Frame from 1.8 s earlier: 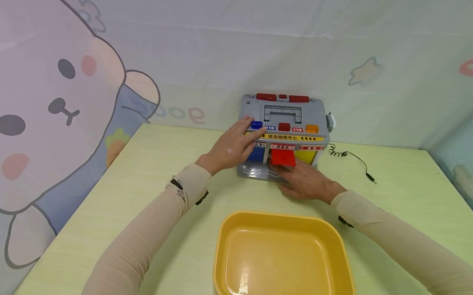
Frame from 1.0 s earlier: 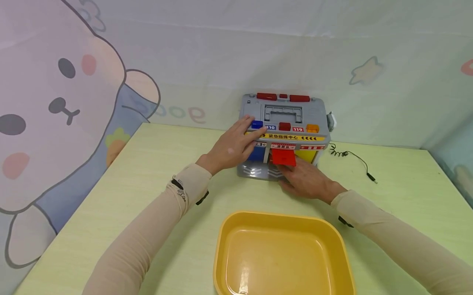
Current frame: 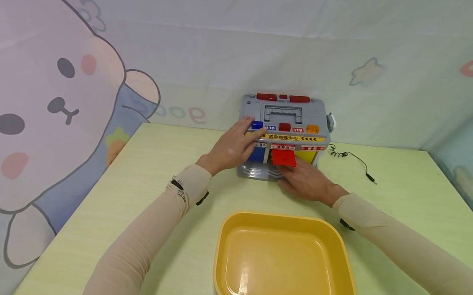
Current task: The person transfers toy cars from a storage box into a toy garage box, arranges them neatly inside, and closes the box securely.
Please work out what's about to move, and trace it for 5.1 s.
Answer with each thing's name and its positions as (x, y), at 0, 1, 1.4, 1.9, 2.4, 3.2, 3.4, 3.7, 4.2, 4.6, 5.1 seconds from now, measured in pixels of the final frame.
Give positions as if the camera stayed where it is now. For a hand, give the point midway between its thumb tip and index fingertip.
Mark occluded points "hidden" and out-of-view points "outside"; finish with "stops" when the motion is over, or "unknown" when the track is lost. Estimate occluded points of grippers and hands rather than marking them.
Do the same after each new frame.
right hand: (272, 173) (294, 170) (289, 166) (280, 169) (276, 174) (272, 176) stops

